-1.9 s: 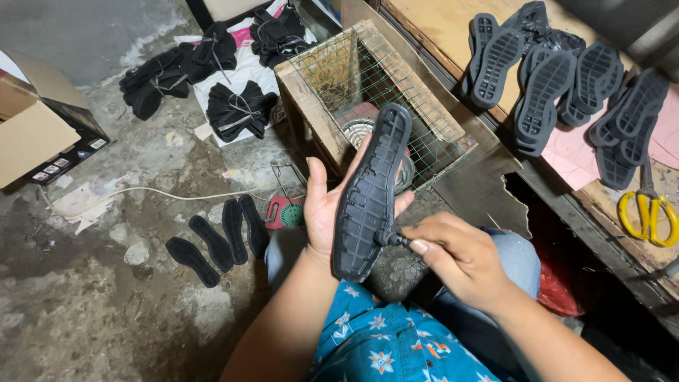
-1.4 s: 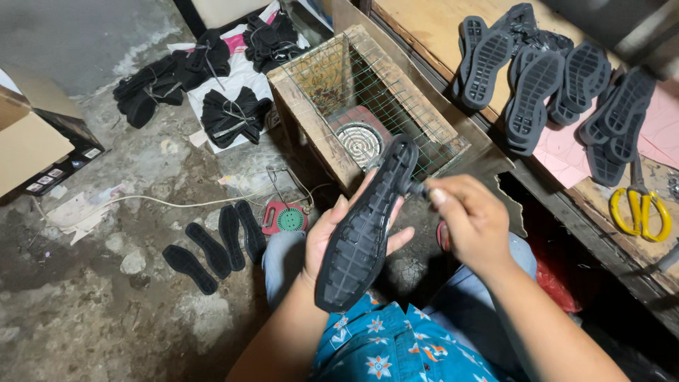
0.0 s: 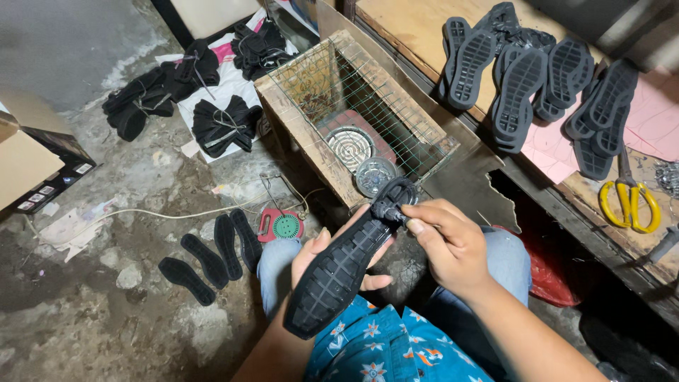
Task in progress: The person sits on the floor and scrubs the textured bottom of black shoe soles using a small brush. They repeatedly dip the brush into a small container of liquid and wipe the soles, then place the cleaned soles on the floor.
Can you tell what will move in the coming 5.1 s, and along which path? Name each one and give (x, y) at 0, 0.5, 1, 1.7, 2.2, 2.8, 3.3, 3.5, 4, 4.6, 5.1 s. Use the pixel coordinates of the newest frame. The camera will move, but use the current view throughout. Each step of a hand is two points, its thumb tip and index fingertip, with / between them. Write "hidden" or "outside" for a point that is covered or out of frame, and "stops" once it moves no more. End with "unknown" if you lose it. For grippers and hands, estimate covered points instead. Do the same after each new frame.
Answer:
black rubber shoe sole: (348, 258) (349, 258) (360, 232) (359, 197) (368, 208) (372, 222) (358, 249) (355, 251) (344, 252) (346, 242) (358, 219)
small dark swab brush: (397, 215) (428, 181) (397, 199) (388, 215) (380, 228) (366, 242) (419, 169) (415, 177) (429, 184) (424, 203) (406, 220)
left hand: (322, 226)/(370, 207) (322, 229)/(369, 207) (322, 200)/(375, 184) (313, 165)/(373, 148) (327, 172)/(379, 150) (340, 192)/(385, 173) (325, 217)/(376, 196) (323, 224)/(373, 201) (310, 227)/(362, 200) (309, 217)/(360, 191) (313, 189)/(368, 166)
right hand: (419, 219)/(410, 208) (447, 188)/(438, 178) (415, 216)/(407, 206) (393, 264)/(385, 256) (395, 243)/(390, 229) (387, 255)/(381, 245) (439, 179)/(433, 170) (437, 181)/(430, 172) (453, 188)/(444, 179) (452, 200)/(440, 193) (431, 225)/(419, 213)

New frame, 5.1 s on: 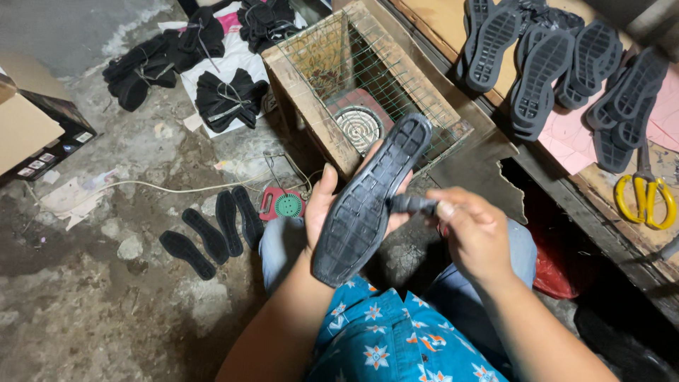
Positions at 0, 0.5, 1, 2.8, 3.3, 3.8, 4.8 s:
black rubber shoe sole: (368, 199) (369, 167) (366, 163) (97, 284) (85, 299) (172, 273) (172, 273)
small dark swab brush: (416, 204) (402, 229) (378, 247) hidden hidden hidden (455, 217)
left hand: (323, 166)/(382, 144) (319, 133)/(377, 108) (327, 127)/(371, 103) (174, 287)/(163, 273) (131, 285)/(129, 284) (194, 286)/(198, 282) (479, 171)/(478, 150)
right hand: (442, 210)/(431, 197) (427, 238)/(416, 225) (405, 253)/(393, 240) (464, 144)/(454, 147) unknown

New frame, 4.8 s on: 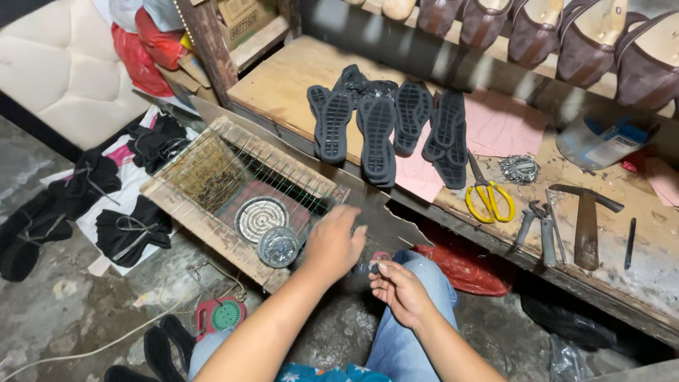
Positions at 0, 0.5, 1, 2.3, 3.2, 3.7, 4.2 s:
black rubber shoe sole: (377, 136) (380, 137) (331, 225) outside outside (212, 379) outside
small dark swab brush: (373, 267) (373, 276) hidden (318, 250) (296, 235) (286, 291) (299, 266)
left hand: (362, 229)/(355, 211) (391, 173)/(368, 165) (267, 157)/(285, 142) (241, 350)/(256, 312) (199, 367)/(229, 303) (207, 375)/(243, 291) outside/(255, 299)
right hand: (384, 266)/(376, 265) (384, 272)/(373, 270) (383, 270)/(373, 269) (335, 251)/(329, 246) (306, 232)/(302, 227) (307, 284)/(297, 277) (318, 266)/(309, 258)

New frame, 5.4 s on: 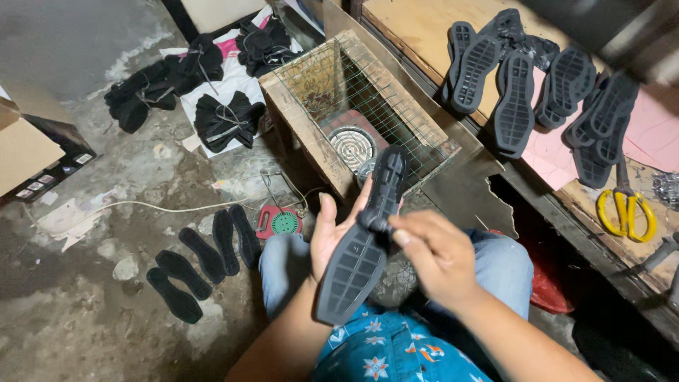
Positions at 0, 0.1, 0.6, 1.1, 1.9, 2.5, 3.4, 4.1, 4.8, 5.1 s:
black rubber shoe sole: (363, 239) (365, 225) (378, 215) (374, 204) (368, 181) (365, 185) (359, 232) (313, 241) (314, 234) (327, 234)
small dark swab brush: (380, 225) (365, 251) (390, 210) (360, 269) (379, 263) (386, 256) (410, 237) (386, 177) (398, 174) (381, 217)
left hand: (320, 194)/(381, 176) (322, 189)/(378, 166) (339, 176)/(385, 158) (329, 171)/(384, 148) (317, 157)/(364, 122) (317, 164)/(362, 129) (301, 201)/(378, 179) (275, 219)/(322, 185) (282, 221)/(329, 183) (294, 224)/(346, 182)
right hand: (404, 236)/(395, 223) (393, 254)/(384, 240) (407, 234)/(399, 221) (391, 279)/(380, 266) (403, 274)/(393, 260) (419, 256)/(408, 246) (438, 232)/(426, 224) (396, 178)/(395, 171) (412, 173)/(406, 167) (408, 216)/(396, 207)

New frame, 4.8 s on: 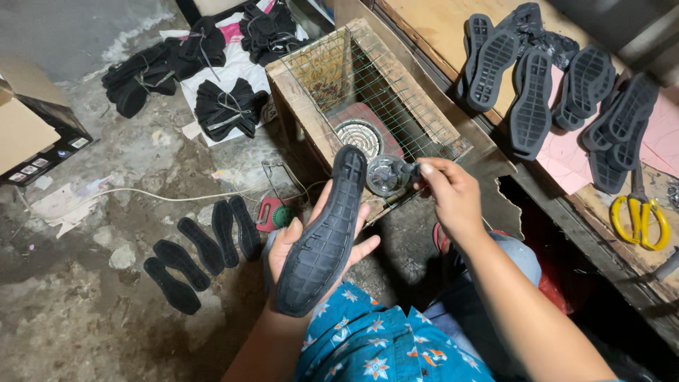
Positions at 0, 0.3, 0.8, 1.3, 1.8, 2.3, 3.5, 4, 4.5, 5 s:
black rubber shoe sole: (324, 233) (338, 234) (346, 225) (365, 199) (375, 186) (389, 204) (361, 253) (366, 245) (374, 210) (387, 212)
small dark swab brush: (410, 172) (392, 217) (386, 255) (405, 232) (377, 284) (381, 250) (411, 238) (415, 219) (365, 291) (409, 234)
left hand: (291, 220)/(340, 180) (305, 224)/(359, 179) (314, 212)/(364, 170) (332, 186)/(377, 138) (349, 174)/(379, 125) (371, 183)/(397, 143) (333, 248)/(393, 204) (343, 239)/(389, 197) (354, 199)/(386, 155) (368, 195)/(396, 157)
right hand: (425, 171)/(418, 165) (421, 217)/(409, 207) (414, 257)/(404, 247) (425, 258)/(418, 243) (409, 294)/(400, 280) (403, 267)/(396, 252) (445, 232)/(433, 220) (433, 230)/(425, 221) (396, 278)/(388, 267) (423, 252)/(418, 237)

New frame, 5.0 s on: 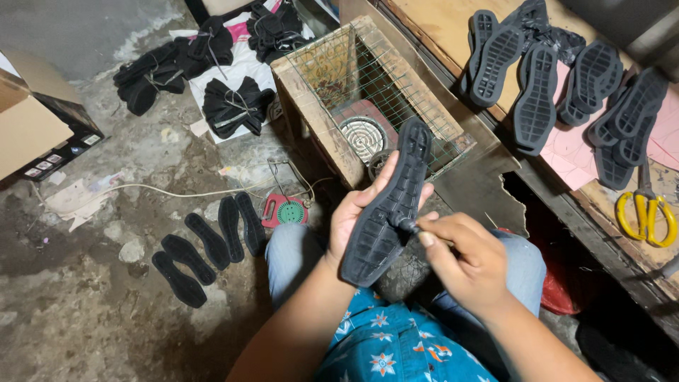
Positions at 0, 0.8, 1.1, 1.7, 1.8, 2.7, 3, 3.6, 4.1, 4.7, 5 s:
black rubber shoe sole: (388, 205) (399, 210) (392, 228) (374, 250) (374, 252) (361, 251) (365, 240) (382, 210) (390, 189) (391, 183) (391, 182)
small dark swab brush: (410, 227) (404, 221) (431, 201) (447, 183) (444, 187) (449, 192) (447, 204) (430, 225) (402, 269) (412, 239) (397, 259)
left hand: (369, 188)/(397, 151) (388, 187)/(413, 155) (376, 211)/(416, 177) (360, 243)/(400, 208) (359, 244)/(400, 210) (342, 247)/(380, 206) (338, 237)/(383, 193) (346, 204)/(401, 159) (357, 178)/(405, 130) (361, 171)/(401, 122) (363, 170)/(397, 122)
right hand: (423, 245)/(419, 230) (414, 243)/(408, 219) (438, 226)/(432, 202) (457, 206)/(453, 183) (460, 204)/(456, 181) (476, 207)/(457, 192) (475, 216)/(455, 200) (454, 236)/(435, 219) (435, 271)/(417, 253) (426, 278)/(416, 255) (415, 293)/(403, 269)

